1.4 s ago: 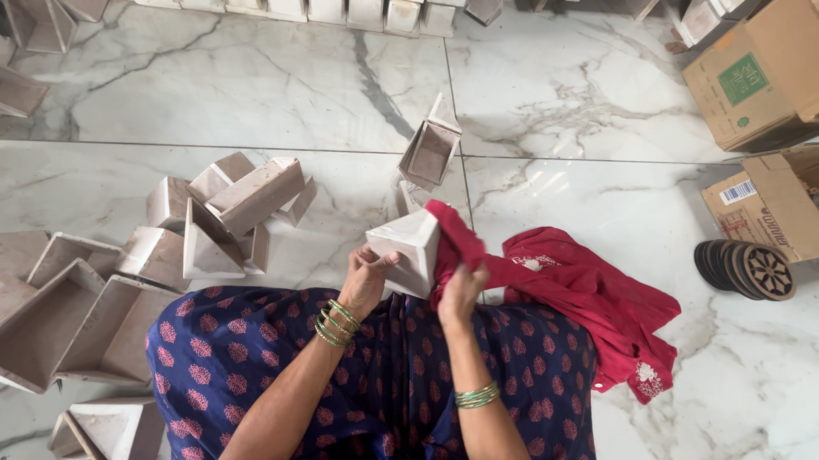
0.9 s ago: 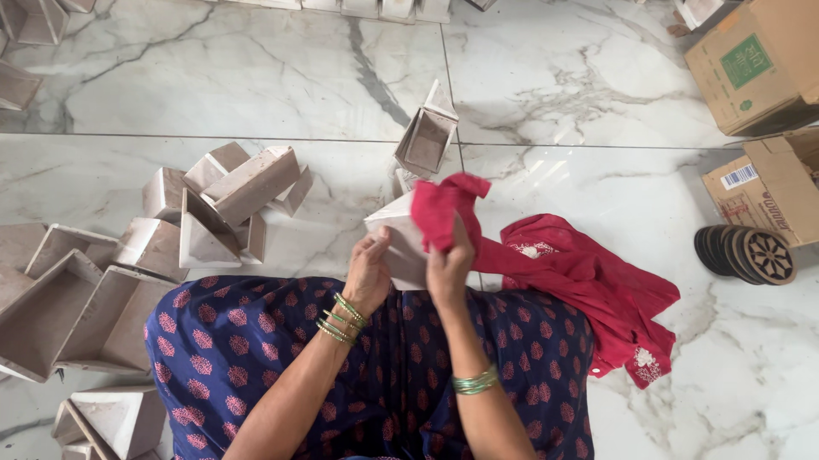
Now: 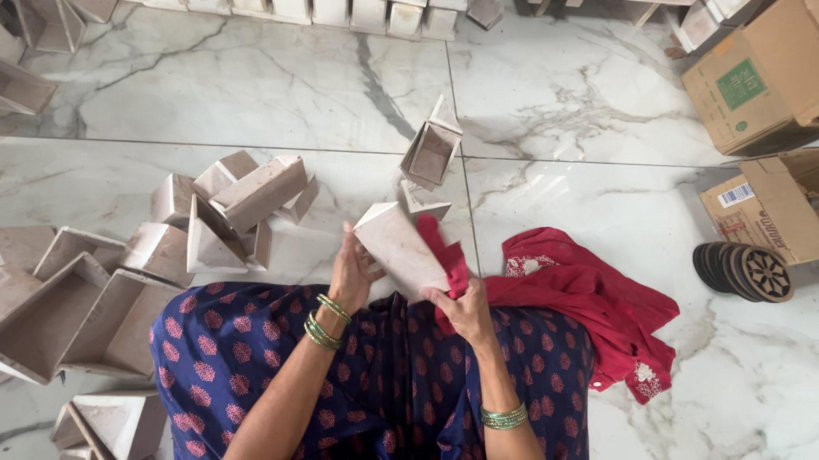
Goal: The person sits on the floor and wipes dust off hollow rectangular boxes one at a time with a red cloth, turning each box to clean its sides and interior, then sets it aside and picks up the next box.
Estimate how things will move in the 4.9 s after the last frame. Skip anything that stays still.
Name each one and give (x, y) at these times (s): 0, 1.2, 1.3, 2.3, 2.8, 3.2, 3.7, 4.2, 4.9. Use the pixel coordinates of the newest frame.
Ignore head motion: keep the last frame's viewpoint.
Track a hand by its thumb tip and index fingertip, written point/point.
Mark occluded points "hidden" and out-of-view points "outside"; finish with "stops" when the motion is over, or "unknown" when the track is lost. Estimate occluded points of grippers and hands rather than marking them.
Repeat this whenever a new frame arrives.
pale hollow triangular box: (401, 250) (412, 275) (401, 287) (413, 249) (410, 249) (397, 243) (395, 239) (401, 238) (397, 231)
left hand: (346, 227)/(374, 223) (392, 272)/(389, 247) (402, 268)/(395, 257) (400, 253)/(390, 243) (396, 251)/(388, 243) (371, 231)/(366, 229) (380, 243)/(373, 234) (384, 243)/(375, 234) (375, 240)/(365, 231)
right hand: (423, 290)/(435, 284) (454, 249)/(468, 242) (428, 265)/(434, 244) (408, 288)/(405, 268) (401, 294)/(391, 274) (478, 297)/(482, 272) (405, 280)/(386, 258) (397, 291)/(391, 273) (400, 297)/(386, 279)

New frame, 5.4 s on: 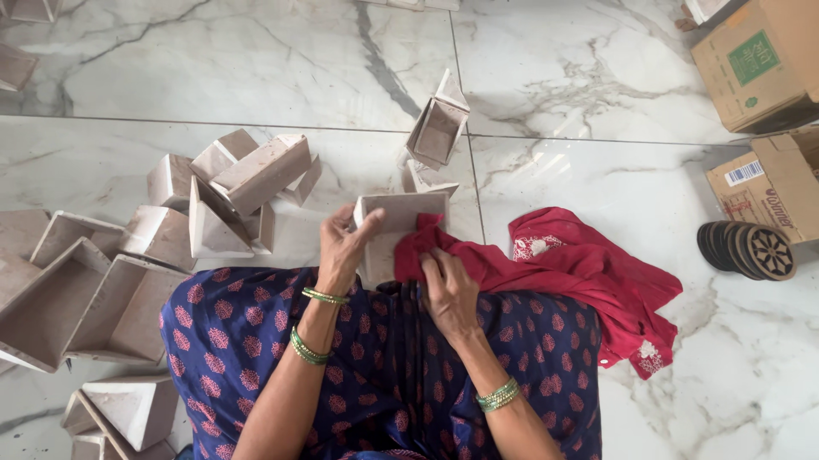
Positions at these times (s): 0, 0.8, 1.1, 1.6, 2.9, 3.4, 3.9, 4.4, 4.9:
pale hollow triangular box: (397, 230) (407, 217) (395, 223) (406, 216) (371, 213) (398, 217) (397, 216) (393, 212) (437, 189)
left hand: (380, 213)/(371, 204) (398, 228)/(386, 192) (384, 226)/(374, 193) (407, 241)/(374, 188) (338, 211)/(347, 214) (386, 224)/(373, 191) (386, 219)/(363, 177) (382, 220)/(369, 180) (393, 243)/(393, 186)
right hand: (419, 274)/(427, 253) (409, 264)/(401, 253) (400, 283)/(390, 273) (403, 283)/(389, 276) (435, 263)/(426, 243) (421, 267)/(406, 253) (445, 284)/(427, 279) (430, 263)/(411, 256) (428, 254)/(431, 247)

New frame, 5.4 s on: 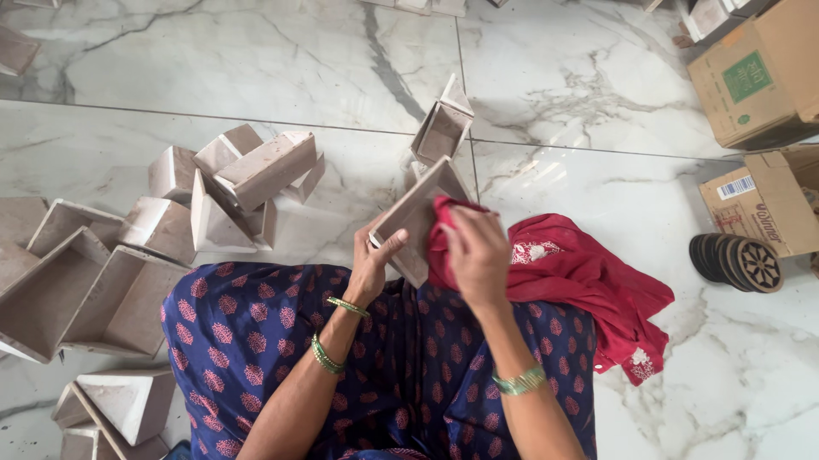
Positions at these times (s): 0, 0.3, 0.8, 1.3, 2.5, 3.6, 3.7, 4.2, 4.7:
pale hollow triangular box: (416, 221) (426, 222) (428, 218) (427, 232) (415, 214) (432, 258) (445, 250) (444, 250) (404, 223)
left hand: (410, 238)/(406, 208) (412, 248)/(410, 212) (405, 243)/(410, 214) (408, 247)/(413, 214) (393, 224)/(392, 210) (419, 249)/(415, 234) (408, 263)/(414, 206) (457, 323)/(411, 204) (407, 238)/(384, 196)
right hand: (452, 226)/(453, 209) (401, 269)/(401, 257) (406, 256)/(403, 251) (488, 244)/(482, 227) (496, 251)/(495, 245) (482, 261)/(484, 253) (486, 256)/(489, 250) (460, 248)/(459, 241) (494, 265)/(495, 240)

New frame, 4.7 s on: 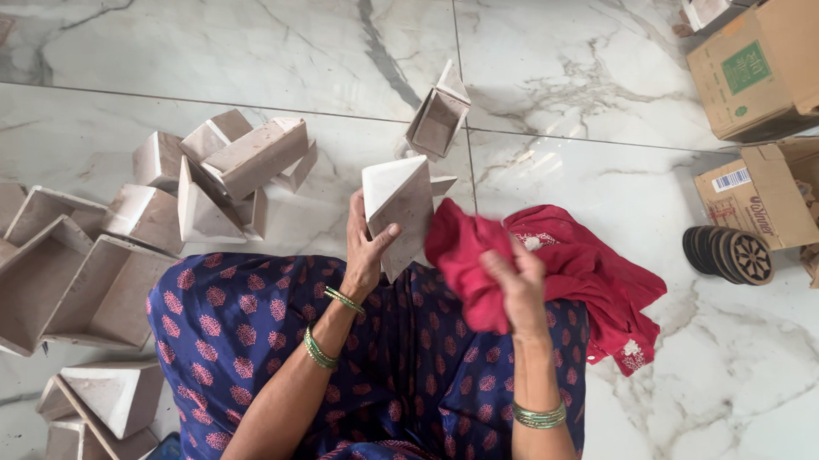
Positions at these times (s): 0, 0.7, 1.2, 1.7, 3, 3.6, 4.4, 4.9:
pale hollow triangular box: (398, 213) (390, 206) (416, 216) (407, 216) (417, 242) (414, 231) (413, 256) (419, 231)
left hand: (401, 228)/(378, 186) (388, 224)/(369, 176) (413, 242)/(397, 187) (403, 236)/(389, 182) (405, 220)/(400, 192) (383, 212)/(401, 191) (410, 227)/(408, 195) (408, 244)/(400, 187)
right hand: (489, 257)/(490, 231) (462, 269)/(473, 256) (421, 272)/(415, 247) (412, 295)/(400, 291) (431, 291)/(431, 299) (392, 290)/(390, 274) (432, 234)/(439, 239) (409, 284)/(402, 280)

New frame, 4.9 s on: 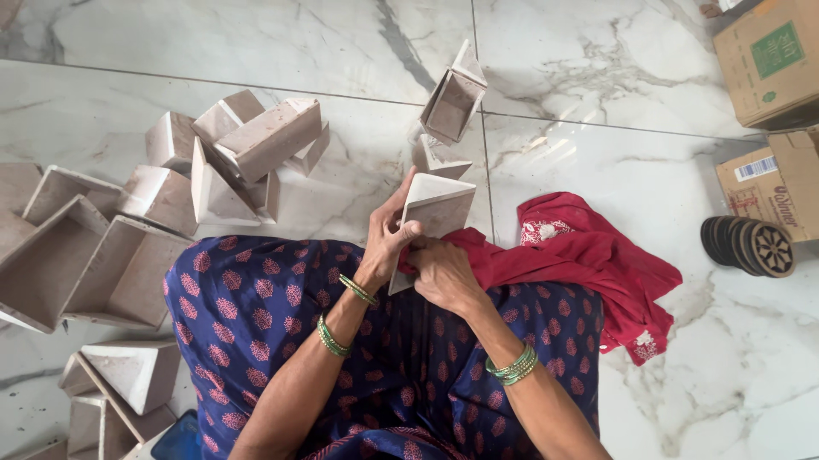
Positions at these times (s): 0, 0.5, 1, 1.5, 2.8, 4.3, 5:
pale hollow triangular box: (433, 217) (421, 212) (431, 211) (396, 202) (423, 207) (434, 230) (385, 239)
red embroidered cloth: (571, 259) (576, 261) (575, 261) (576, 261) (590, 250) (576, 248) (567, 262)
left hand: (421, 230)/(413, 172) (409, 213)/(393, 153) (425, 226)/(407, 162) (360, 185)/(364, 155) (379, 189)/(382, 216) (378, 209)/(385, 231) (403, 221)/(405, 235)
right hand: (420, 271)/(413, 266) (484, 269)/(478, 255) (426, 263)/(423, 256) (468, 243)/(468, 236) (558, 174)/(552, 178) (503, 176)/(488, 170) (416, 194)/(417, 194)

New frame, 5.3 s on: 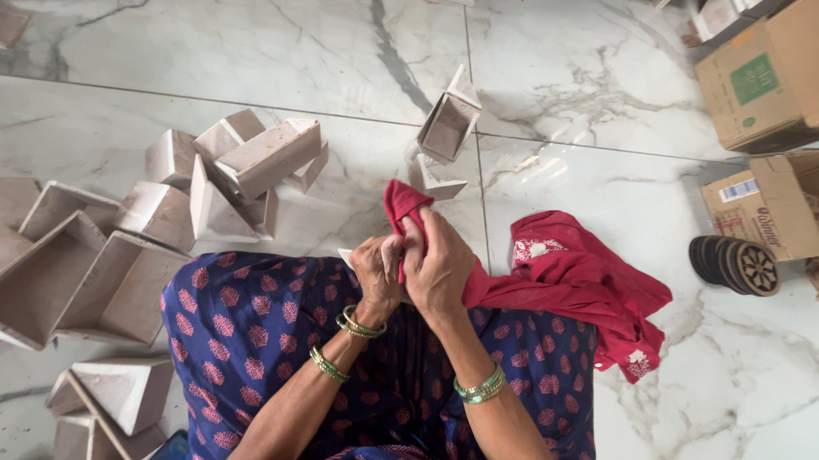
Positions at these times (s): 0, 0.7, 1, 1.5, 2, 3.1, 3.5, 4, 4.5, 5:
pale hollow triangular box: (358, 259) (386, 265) (405, 261) (432, 260) hidden (431, 280) (424, 249) (413, 244) (418, 243) (423, 241)
left hand: (397, 238)/(396, 249) (375, 227)/(379, 252) (333, 214)/(359, 249) (413, 223)/(404, 256) (386, 228)/(389, 255) (421, 262)/(412, 272) (383, 223)/(384, 261) (362, 217)/(370, 242) (382, 224)/(384, 245) (360, 213)/(368, 237)
right hand: (410, 224)/(416, 216) (417, 218)/(420, 219) (463, 222)/(449, 221) (461, 189)/(458, 191) (401, 228)/(406, 215) (462, 197)/(456, 200) (500, 209)/(494, 208) (466, 197)/(470, 197) (392, 225)/(400, 225) (494, 202)/(476, 210)

